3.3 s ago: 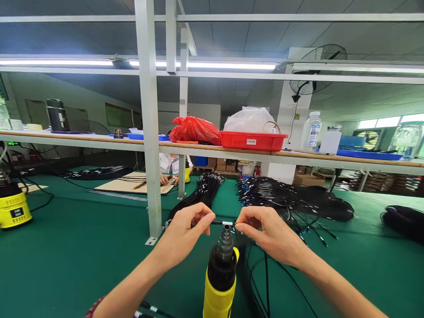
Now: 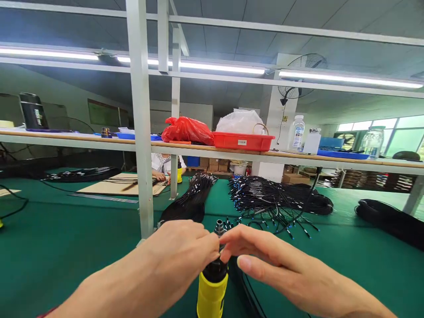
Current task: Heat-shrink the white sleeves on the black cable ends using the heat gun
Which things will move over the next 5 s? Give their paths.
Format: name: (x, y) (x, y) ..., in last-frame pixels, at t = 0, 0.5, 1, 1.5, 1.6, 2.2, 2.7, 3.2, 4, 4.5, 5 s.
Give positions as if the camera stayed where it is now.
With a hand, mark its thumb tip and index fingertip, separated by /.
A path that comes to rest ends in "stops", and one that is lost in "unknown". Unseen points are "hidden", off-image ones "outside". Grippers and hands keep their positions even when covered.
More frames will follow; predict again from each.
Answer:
black cable with white sleeve: (221, 248) (222, 232) (221, 222) (221, 219) (221, 219) (221, 218) (220, 219) (221, 218) (220, 217) (219, 218) (222, 217)
left hand: (206, 267)/(208, 270) (212, 238)/(213, 243) (209, 213)/(198, 236) (210, 213)/(201, 228) (210, 213)/(201, 227) (211, 214)/(204, 225) (212, 215)/(205, 229) (213, 211)/(206, 228) (211, 215)/(208, 222) (209, 215)/(206, 221) (213, 212)/(209, 224)
right hand: (238, 256)/(223, 253) (232, 230)/(242, 239) (228, 220)/(238, 225) (229, 218)/(235, 223) (229, 218)/(236, 223) (231, 219)/(232, 228) (231, 221)/(232, 227) (231, 218)/(232, 228) (232, 220)/(231, 226) (229, 219)/(229, 226) (231, 219)/(233, 229)

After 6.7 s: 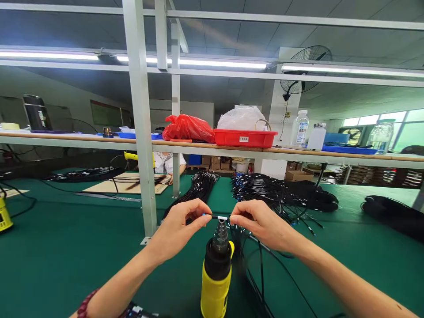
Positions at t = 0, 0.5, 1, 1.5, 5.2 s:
right hand: (232, 216)/(238, 229) (232, 217)/(235, 226) (233, 217)/(235, 231) (233, 215)/(234, 230) (236, 236)/(238, 235)

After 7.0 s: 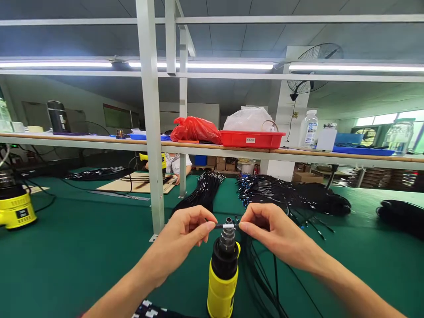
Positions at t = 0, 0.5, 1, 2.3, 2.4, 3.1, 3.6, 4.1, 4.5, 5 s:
black cable with white sleeve: (229, 226) (229, 218) (230, 216) hidden hidden hidden hidden hidden hidden hidden
black cable with white sleeve: hidden hidden hidden hidden hidden (172, 297) (190, 248) (226, 233) (229, 225) (230, 217)
left hand: (219, 222)/(217, 230) (221, 218)/(221, 224) (223, 216)/(223, 221) (169, 304)/(178, 290) unknown
right hand: (240, 225)/(244, 234) (239, 217)/(242, 224) (242, 215)/(242, 222) (272, 225)/(273, 223) (271, 226)/(272, 225) (274, 215)/(271, 215) (245, 259)/(231, 236) (241, 228)/(250, 239) (238, 220)/(248, 230) (236, 214)/(245, 221)

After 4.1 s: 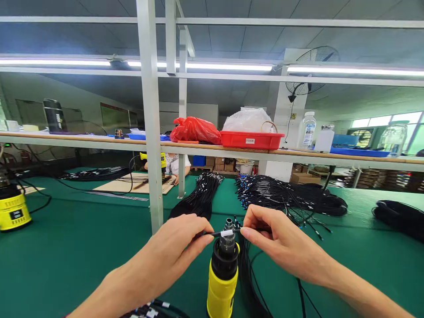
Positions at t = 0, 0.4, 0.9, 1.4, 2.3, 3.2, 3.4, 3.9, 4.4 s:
black cable with white sleeve: (227, 233) (230, 225) (230, 217) stops
left hand: (210, 238)/(212, 242) (221, 224)/(207, 239) (222, 211)/(211, 228) (223, 212)/(214, 226) (221, 207)/(214, 226) (221, 215)/(217, 222) (221, 213)/(216, 222) (221, 214)/(217, 219) (219, 206)/(211, 228)
right hand: (242, 228)/(251, 239) (239, 220)/(248, 230) (237, 214)/(246, 221) (237, 216)/(246, 223) (240, 215)/(242, 225) (241, 219)/(241, 225) (240, 215)/(240, 227) (240, 217)/(241, 225) (239, 215)/(242, 232)

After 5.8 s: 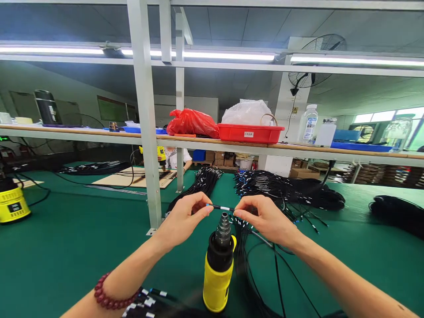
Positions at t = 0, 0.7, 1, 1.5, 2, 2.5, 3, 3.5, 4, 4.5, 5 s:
black cable with white sleeve: hidden hidden hidden (170, 281) (194, 256) (229, 218) (228, 213) (226, 212) stops
left hand: (216, 206)/(213, 213) (208, 202)/(209, 208) (175, 261)/(181, 260) (169, 281)/(168, 287) unknown
right hand: (235, 211)/(236, 219) (238, 205)/(240, 215) (265, 227)/(277, 236) (267, 227)/(270, 232) (254, 217)/(250, 222) (237, 216)/(247, 228) (236, 210)/(244, 219) (233, 209)/(242, 217) (234, 211)/(237, 220) (234, 212)/(235, 221) (236, 213)/(233, 220)

